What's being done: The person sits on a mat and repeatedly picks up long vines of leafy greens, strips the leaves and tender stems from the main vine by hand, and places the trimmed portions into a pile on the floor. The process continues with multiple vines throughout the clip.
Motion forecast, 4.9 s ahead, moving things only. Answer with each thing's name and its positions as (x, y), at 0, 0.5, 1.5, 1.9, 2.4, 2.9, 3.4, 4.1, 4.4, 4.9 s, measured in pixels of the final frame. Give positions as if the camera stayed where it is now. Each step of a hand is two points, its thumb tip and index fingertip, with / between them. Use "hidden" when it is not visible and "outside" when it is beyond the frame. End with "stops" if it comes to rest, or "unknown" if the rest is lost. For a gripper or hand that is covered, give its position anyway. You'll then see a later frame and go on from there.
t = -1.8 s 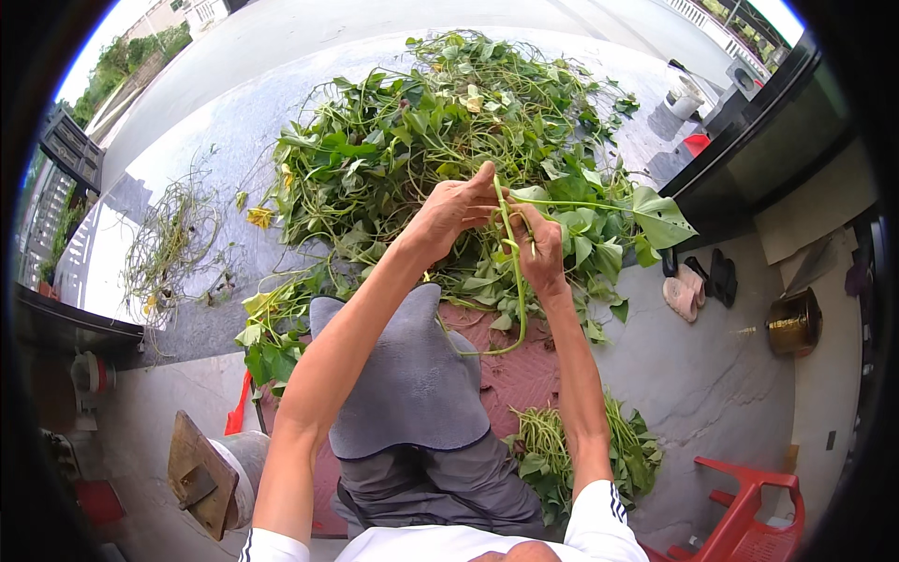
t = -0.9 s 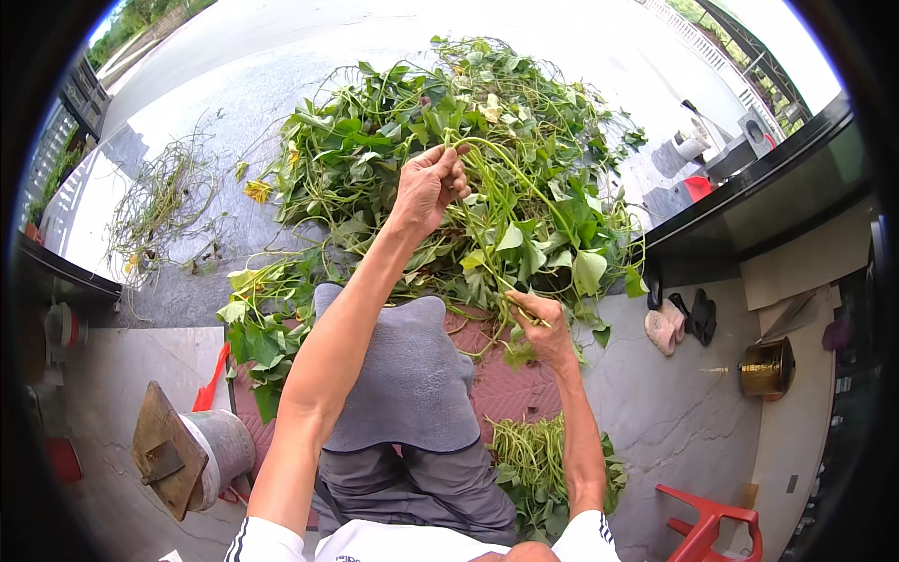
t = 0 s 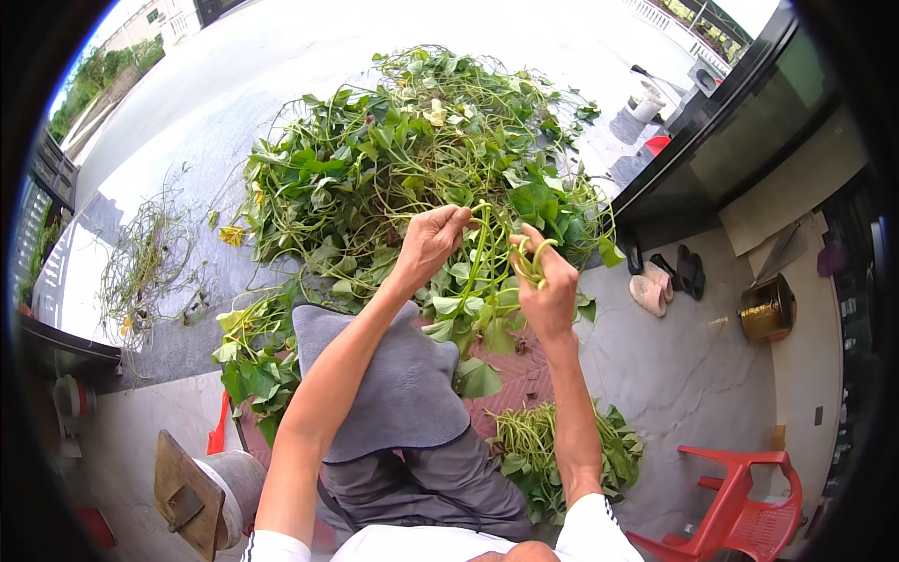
long green sweet potato vine: (478, 212) (451, 235) (462, 216) (450, 226) (439, 215) (414, 210) (357, 163) (453, 200) (452, 230) (412, 232)
bunch of picked leafy stems: (527, 264) (456, 270) (482, 264) (466, 248) (476, 269) (466, 276) (485, 332) (472, 228) (467, 253) (456, 289)
left hand: (468, 210)/(472, 231) (452, 215)/(453, 224) (446, 214)/(453, 224) (434, 216)/(443, 229) (442, 202)/(450, 216) (416, 193)/(430, 206) (363, 166)/(383, 178) (447, 200)/(455, 230) (456, 212)/(459, 233) (418, 190)/(428, 201)
right hand: (516, 260)/(521, 234) (455, 257)/(455, 251) (500, 227)/(488, 233) (455, 221)/(456, 223) (434, 273)/(425, 243) (441, 289)/(432, 265) (483, 321)/(483, 313) (462, 216)/(468, 198) (465, 252)/(464, 235) (443, 290)/(446, 274)

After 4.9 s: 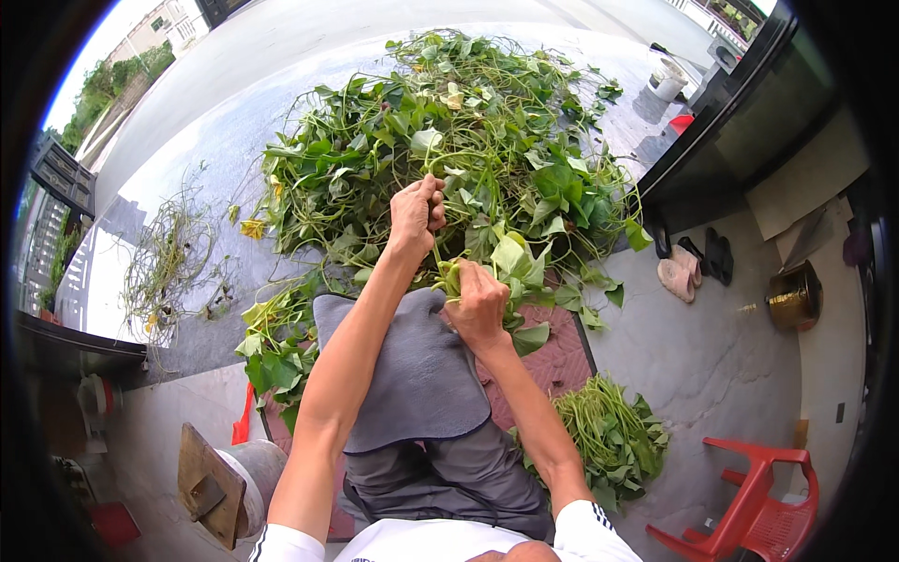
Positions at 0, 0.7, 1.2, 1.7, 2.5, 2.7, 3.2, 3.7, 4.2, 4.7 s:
long green sweet potato vine: (431, 218) (464, 203) (475, 209) (487, 210) (484, 215) (474, 215) (464, 204) (471, 196) (442, 186) (471, 189)
bunch of picked leafy stems: (478, 275) (536, 234) (529, 208) (522, 201) (514, 248) (501, 240) (527, 260) (508, 273) (568, 267) (709, 335)
left hand: (435, 175)/(447, 185) (497, 218)/(491, 206) (519, 237)/(506, 247) (491, 213)/(490, 230) (491, 217)/(494, 230) (478, 212)/(484, 223) (467, 196)/(475, 202) (472, 192)/(485, 195) (451, 181)/(468, 194) (476, 186)/(491, 196)
right hand: (464, 277)/(467, 261) (534, 226)/(530, 214) (507, 198)/(519, 193) (526, 183)/(520, 175) (518, 241)/(511, 233) (504, 226)/(500, 221) (513, 235)/(510, 240) (494, 259)/(488, 264) (569, 219)/(567, 226) (714, 330)/(715, 326)

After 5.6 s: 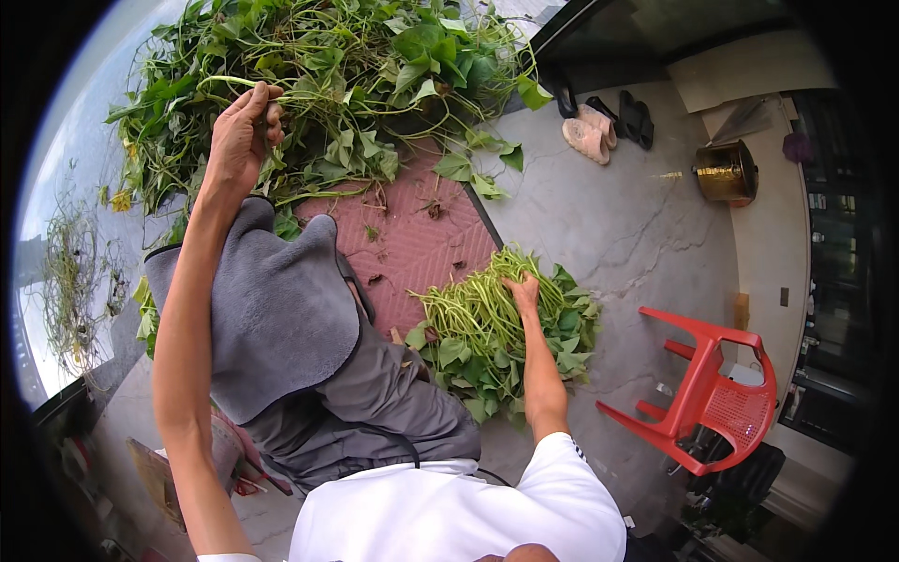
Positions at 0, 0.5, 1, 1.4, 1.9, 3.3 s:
long green sweet potato vine: (256, 87) (267, 67) (79, 115) hidden (136, 239) (87, 211)
left hand: (261, 85)/(281, 91) (277, 68)/(297, 85) (77, 125)/(101, 134) unknown
right hand: (503, 279)/(517, 269) (526, 275)/(536, 258) (527, 267)/(531, 255) (484, 215)/(486, 203) (429, 217)/(427, 207) (415, 261)/(421, 262)

